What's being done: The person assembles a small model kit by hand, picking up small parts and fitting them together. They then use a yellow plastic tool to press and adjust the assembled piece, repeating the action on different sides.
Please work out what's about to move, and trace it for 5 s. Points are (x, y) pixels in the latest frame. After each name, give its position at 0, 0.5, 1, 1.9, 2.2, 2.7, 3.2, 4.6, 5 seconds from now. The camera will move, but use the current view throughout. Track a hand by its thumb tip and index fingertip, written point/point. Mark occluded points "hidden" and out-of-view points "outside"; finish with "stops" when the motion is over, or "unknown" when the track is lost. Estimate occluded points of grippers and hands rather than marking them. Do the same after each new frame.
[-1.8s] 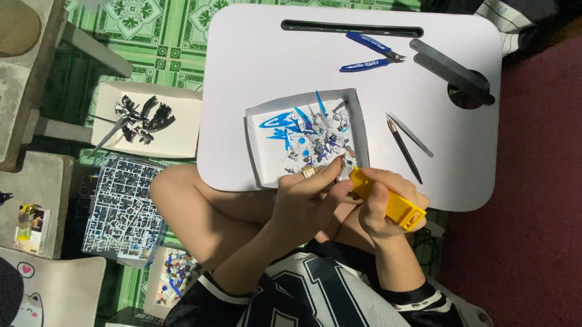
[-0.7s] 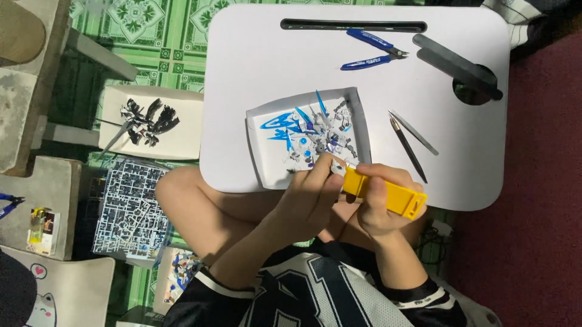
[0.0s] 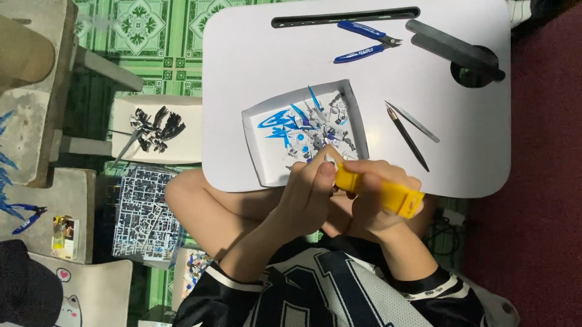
yellow plastic part separator tool: (378, 190) (377, 191) (374, 203) (375, 193) (374, 193) (376, 170) (347, 142) (329, 179) (358, 178)
small white model kit piece: (330, 162) (328, 168) (326, 170) (331, 169) (333, 168) (332, 165) (316, 139) (295, 167) (300, 167)
left hand: (329, 168)/(345, 178) (327, 172)/(336, 172) (303, 163)/(340, 176) (319, 169)/(341, 181) (325, 169)/(340, 178) (354, 183)/(348, 165) (310, 139)/(325, 142) (292, 171)/(300, 161) (295, 171)/(299, 162)
right hand: (375, 182)/(353, 169) (373, 184)/(356, 170) (367, 187)/(357, 181) (364, 190)/(356, 177) (364, 191)/(354, 182) (361, 160)/(354, 161) (334, 135)/(328, 136) (313, 166)/(305, 165) (335, 168)/(326, 161)

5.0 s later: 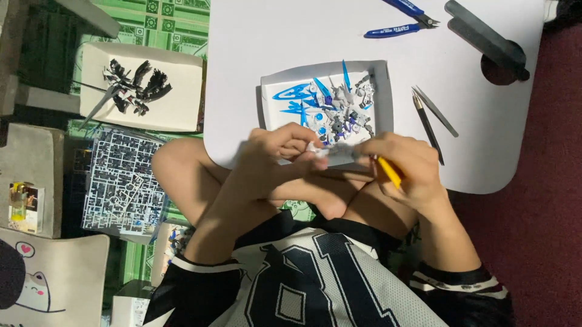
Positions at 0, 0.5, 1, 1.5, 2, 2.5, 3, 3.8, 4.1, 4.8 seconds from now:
yellow plastic part separator tool: (388, 170) (405, 164) (379, 185) (379, 185) (384, 182) (385, 176) (375, 184) (354, 170) (351, 153) (376, 157)
small white model kit piece: (326, 152) (327, 146) (332, 160) (336, 172) (341, 176) (344, 174) (338, 170) (346, 160) (345, 142) (336, 139)
left hand: (320, 156)/(325, 146) (335, 157)/(332, 144) (331, 167)/(331, 152) (331, 177)/(332, 166) (328, 180)/(337, 170) (336, 179)/(338, 167) (331, 177)/(339, 165) (334, 167)/(339, 156) (335, 149)/(339, 139) (330, 145)/(338, 122)
right hand: (363, 156)/(353, 147) (412, 150)/(377, 140) (362, 170)/(356, 162) (356, 174)/(356, 168) (360, 179)/(363, 174) (358, 176)/(359, 169) (356, 174)/(354, 174) (360, 169)/(357, 169) (360, 162)/(353, 148) (365, 157)/(362, 146)

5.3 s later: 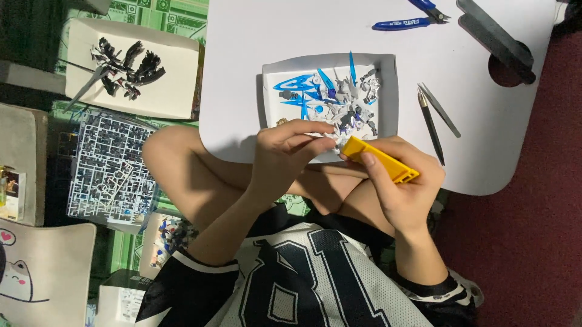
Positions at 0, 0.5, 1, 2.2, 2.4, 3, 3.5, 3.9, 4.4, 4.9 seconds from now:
yellow plastic part separator tool: (380, 161) (390, 182) (395, 187) (386, 181) (394, 167) (415, 114) stops
small white model kit piece: (338, 144) (337, 157) (342, 170) (335, 174) (336, 162) (334, 145) (340, 142) (329, 128) (332, 130) (325, 141)
left hand: (330, 144)/(332, 129) (332, 160)/(331, 149) (343, 177)/(338, 165) (338, 164)/(342, 158) (341, 152)/(342, 143) (336, 155)/(332, 135) (338, 151)/(338, 141) (329, 132)/(328, 119) (321, 123)/(325, 116) (313, 131)/(323, 129)
right hand: (362, 154)/(360, 148) (370, 173)/(366, 171) (377, 180)/(372, 175) (362, 175)/(363, 172) (371, 162)/(377, 155) (418, 114)/(437, 102) (342, 149)/(337, 133) (339, 132)/(332, 120) (351, 128)/(344, 121) (360, 142)/(352, 130)

